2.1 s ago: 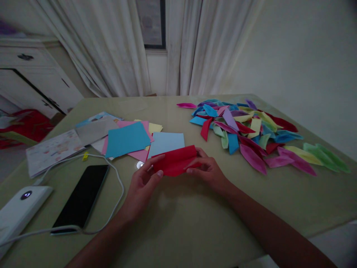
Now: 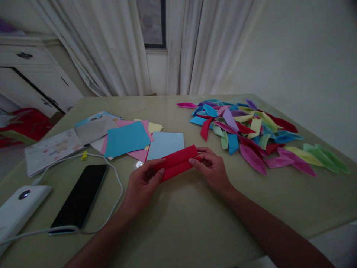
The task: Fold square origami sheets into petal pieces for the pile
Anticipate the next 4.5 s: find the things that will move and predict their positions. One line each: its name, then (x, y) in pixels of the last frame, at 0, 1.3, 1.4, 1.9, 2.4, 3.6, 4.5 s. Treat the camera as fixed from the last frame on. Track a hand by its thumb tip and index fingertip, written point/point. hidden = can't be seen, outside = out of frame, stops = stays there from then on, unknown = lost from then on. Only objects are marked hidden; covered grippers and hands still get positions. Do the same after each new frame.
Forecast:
red origami sheet: (178, 162) (176, 201) (175, 202) (176, 209) (177, 207) (176, 217) (179, 199)
left hand: (166, 169)/(165, 161) (182, 191)/(184, 190) (184, 190)/(186, 195) (188, 191)/(189, 193) (189, 190)/(188, 194) (189, 200)/(191, 199) (193, 198)/(193, 194)
right hand: (189, 160)/(191, 162) (182, 174)/(185, 174) (181, 178)/(183, 177) (181, 179)/(180, 182) (180, 181)/(181, 183) (178, 183)/(183, 185) (180, 178)/(178, 181)

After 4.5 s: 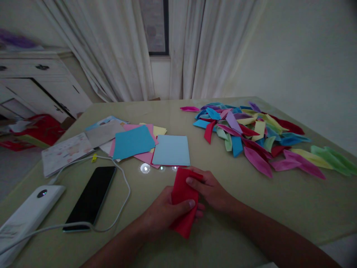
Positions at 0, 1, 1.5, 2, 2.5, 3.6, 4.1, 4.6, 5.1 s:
red origami sheet: (185, 199) (192, 176) (173, 172) (179, 173) (179, 183) (148, 184) (167, 165) (175, 162) (179, 165)
left hand: (198, 199)/(198, 196) (190, 187)/(188, 174) (177, 178)/(179, 171) (180, 181)/(182, 170) (179, 177)/(186, 182) (164, 170)/(174, 161) (147, 156)/(158, 155) (164, 166)/(155, 159) (161, 173)/(170, 173)
right hand: (185, 179)/(184, 183) (190, 162)/(190, 168) (170, 163)/(172, 165) (181, 165)/(174, 158) (183, 162)/(184, 166) (168, 183)/(165, 182) (182, 163)/(179, 163) (187, 157)/(187, 153) (192, 156)/(187, 154)

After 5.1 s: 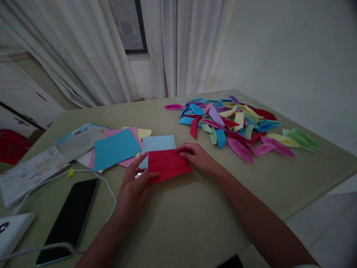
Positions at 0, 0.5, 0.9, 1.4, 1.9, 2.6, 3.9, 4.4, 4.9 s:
left hand: (149, 177)/(158, 175) (153, 185)/(168, 177) (149, 184)/(164, 176) (150, 185)/(164, 178) (154, 186)/(166, 179) (154, 188)/(168, 179) (153, 189)/(168, 181) (153, 180)/(161, 170) (155, 178)/(158, 173)
right hand: (179, 154)/(174, 153) (171, 175)/(168, 161) (168, 184)/(167, 177) (167, 179)/(171, 178) (169, 178)/(173, 177) (170, 176)/(174, 176) (184, 161)/(179, 161) (171, 176)/(170, 176) (176, 168)/(172, 165)

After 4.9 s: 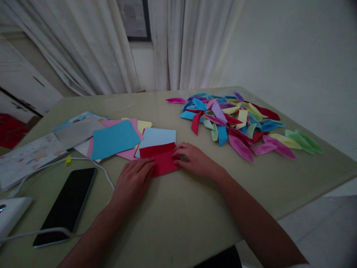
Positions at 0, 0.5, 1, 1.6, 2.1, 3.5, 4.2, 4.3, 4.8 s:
red origami sheet: (161, 159) (156, 162) (155, 163) (154, 163) (153, 163) (153, 163) (154, 163) stops
left hand: (154, 170)/(157, 166) (163, 180)/(165, 172) (167, 181)/(166, 181) (165, 182)/(166, 180) (165, 183)/(168, 180) (166, 183)/(168, 176) (165, 185)/(168, 178) (165, 185)/(167, 179) (153, 169)/(153, 173)
right hand: (175, 163)/(172, 160) (172, 169)/(167, 167) (170, 170)/(170, 170) (171, 174)/(171, 173) (170, 174)/(171, 174) (174, 172)/(174, 173) (171, 175)/(174, 171) (173, 173)/(174, 171) (175, 164)/(180, 163)

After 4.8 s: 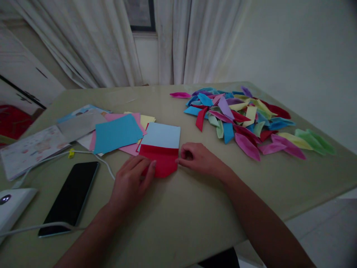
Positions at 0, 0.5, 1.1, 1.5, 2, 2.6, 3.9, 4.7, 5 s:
red origami sheet: (160, 161) (160, 158) (166, 156) (166, 149) (167, 151) (166, 150) (165, 150) (161, 152) (172, 168)
left hand: (156, 165)/(156, 169) (165, 175)/(166, 169) (152, 175)/(165, 160) (163, 173)/(172, 166) (164, 180)/(176, 172) (165, 180)/(176, 173) (165, 178)/(175, 170) (167, 182)/(176, 174) (172, 186)/(181, 176)
right hand: (178, 161)/(184, 160) (179, 152)/(180, 154) (184, 156)/(176, 144) (182, 164)/(173, 163) (177, 170)/(178, 168) (178, 164)/(180, 164) (176, 163)/(179, 163) (185, 151)/(188, 149) (182, 152)/(182, 150)

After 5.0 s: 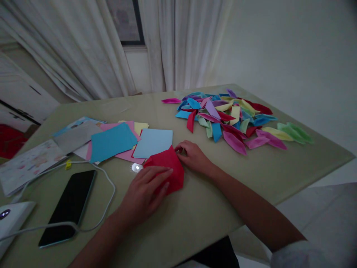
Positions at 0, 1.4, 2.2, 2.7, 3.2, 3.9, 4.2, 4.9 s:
red origami sheet: (166, 169) (171, 174) (169, 175) (168, 174) (170, 175) (175, 187) stops
left hand: (166, 186)/(175, 176) (157, 191)/(166, 180) unknown
right hand: (175, 153)/(175, 152) (175, 159)/(176, 156) (174, 159)/(174, 154) (173, 159)/(173, 154) (174, 161)/(172, 155) (177, 162)/(172, 160) (174, 164)/(172, 164) (174, 168)/(172, 169)

